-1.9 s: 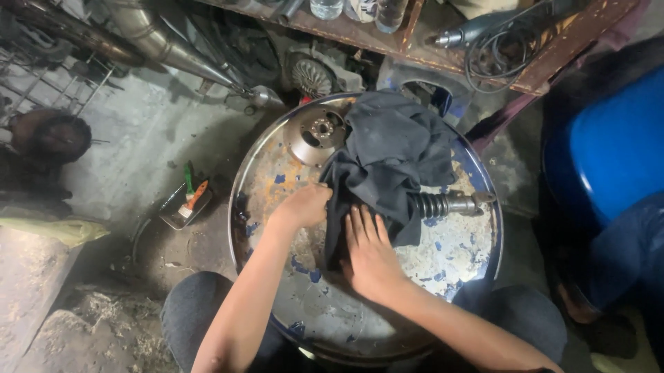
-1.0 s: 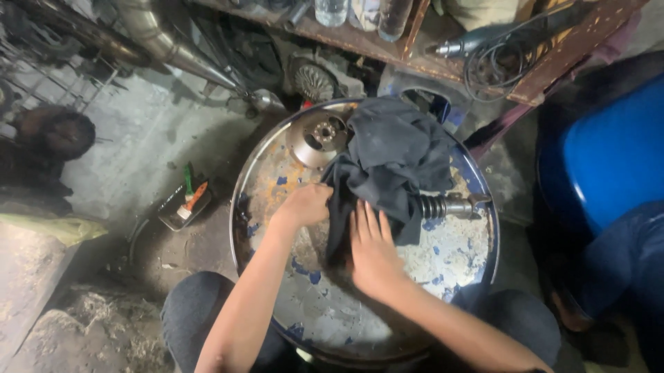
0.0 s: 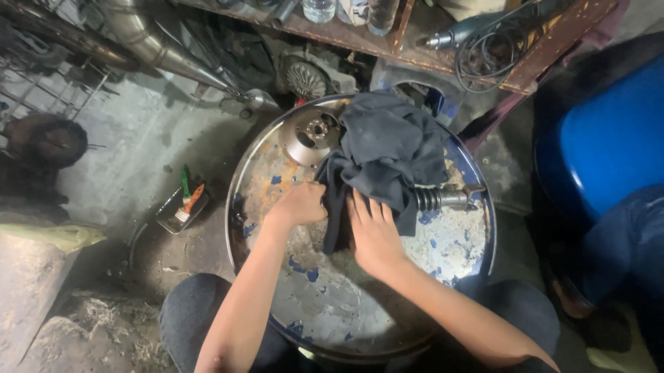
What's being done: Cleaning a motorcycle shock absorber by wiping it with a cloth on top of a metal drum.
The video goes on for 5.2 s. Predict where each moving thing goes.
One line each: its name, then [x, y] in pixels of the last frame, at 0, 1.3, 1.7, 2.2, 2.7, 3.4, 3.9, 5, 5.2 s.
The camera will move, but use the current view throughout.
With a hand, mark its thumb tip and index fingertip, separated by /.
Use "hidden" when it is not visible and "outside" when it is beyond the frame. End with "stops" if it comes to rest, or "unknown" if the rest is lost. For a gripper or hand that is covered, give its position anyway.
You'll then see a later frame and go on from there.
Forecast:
left hand: [318, 213]/[324, 205] [322, 212]/[320, 213] [324, 215]/[321, 216] [327, 215]/[317, 218] [331, 213]/[317, 219] [319, 211]/[316, 215] [321, 210]/[321, 205] stops
right hand: [355, 242]/[351, 198] [353, 270]/[343, 221] [348, 264]/[340, 216] [351, 245]/[341, 199] [352, 257]/[344, 210] [352, 252]/[350, 206] [354, 252]/[357, 206] [361, 251]/[359, 205] [359, 243]/[362, 199]

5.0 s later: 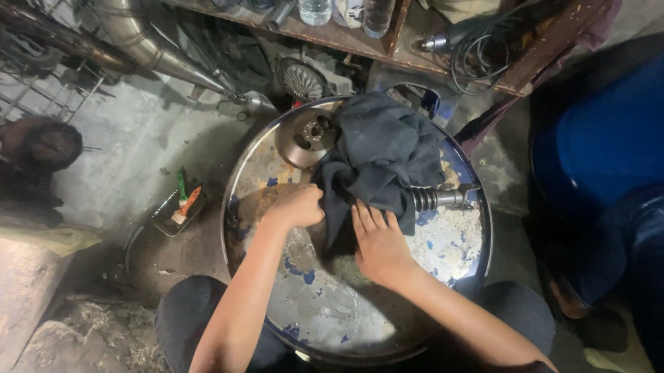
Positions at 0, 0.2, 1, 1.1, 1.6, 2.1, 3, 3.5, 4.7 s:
right hand: [358, 253]/[355, 207] [356, 245]/[359, 201] [354, 256]/[359, 211] [356, 250]/[360, 205] [353, 251]/[347, 203] [350, 260]/[342, 210] [339, 246]/[340, 203] [341, 263]/[339, 216] [345, 244]/[347, 200]

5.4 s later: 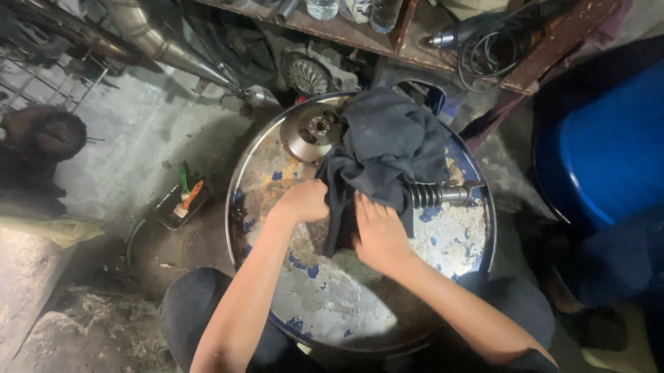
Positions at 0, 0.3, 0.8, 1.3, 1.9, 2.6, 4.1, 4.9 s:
right hand: [353, 239]/[358, 194] [354, 243]/[358, 197] [349, 250]/[355, 203] [347, 251]/[344, 203] [348, 256]/[349, 204] [349, 246]/[357, 200] [340, 254]/[348, 207] [332, 259]/[342, 212]

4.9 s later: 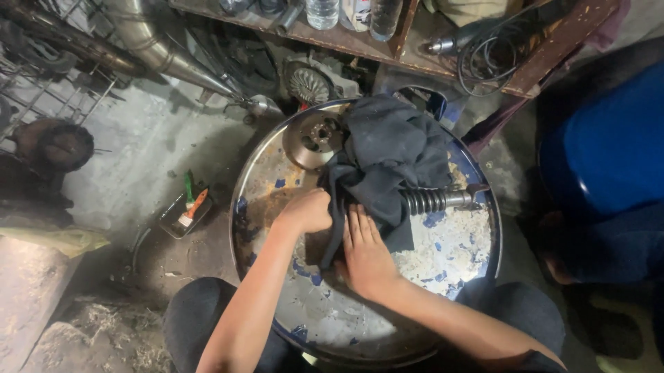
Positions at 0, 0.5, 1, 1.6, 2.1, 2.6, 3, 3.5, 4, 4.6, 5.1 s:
right hand: [335, 267]/[345, 219] [347, 257]/[347, 209] [348, 253]/[353, 207] [349, 243]/[355, 201] [346, 258]/[352, 212] [347, 259]/[347, 210] [350, 250]/[347, 206] [354, 241]/[350, 202] [348, 263]/[352, 213] [349, 247]/[355, 203] [347, 262]/[348, 216]

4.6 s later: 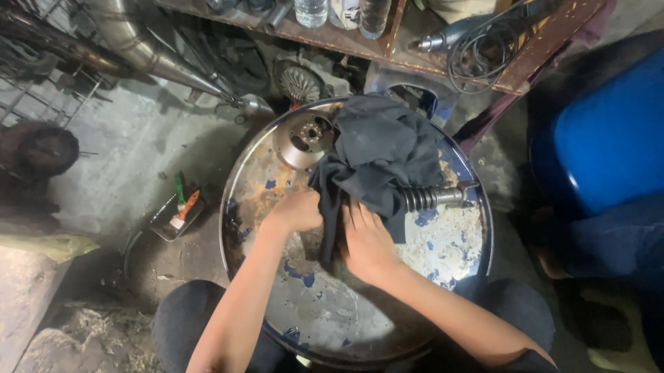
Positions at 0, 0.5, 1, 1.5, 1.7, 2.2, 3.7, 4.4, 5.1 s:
right hand: [339, 248]/[344, 203] [338, 263]/[337, 216] [340, 248]/[337, 205] [342, 251]/[337, 204] [343, 256]/[339, 213] [342, 249]/[349, 202] [342, 237]/[335, 203] [347, 247]/[339, 210] [353, 261]/[339, 220]

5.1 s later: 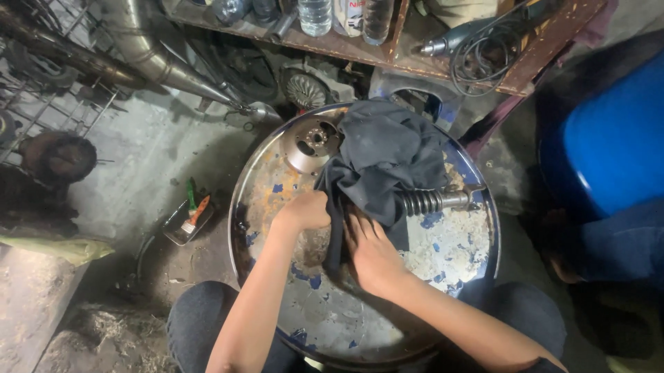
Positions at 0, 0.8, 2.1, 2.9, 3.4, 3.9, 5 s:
left hand: [330, 220]/[320, 219] [327, 219]/[323, 216] [323, 224]/[321, 227] [325, 213]/[332, 181] [322, 211]/[330, 183] stops
right hand: [358, 262]/[344, 222] [369, 228]/[360, 210] [368, 251]/[354, 210] [353, 255]/[351, 209] [357, 253]/[352, 212] [354, 249]/[353, 210] [346, 264]/[350, 218]

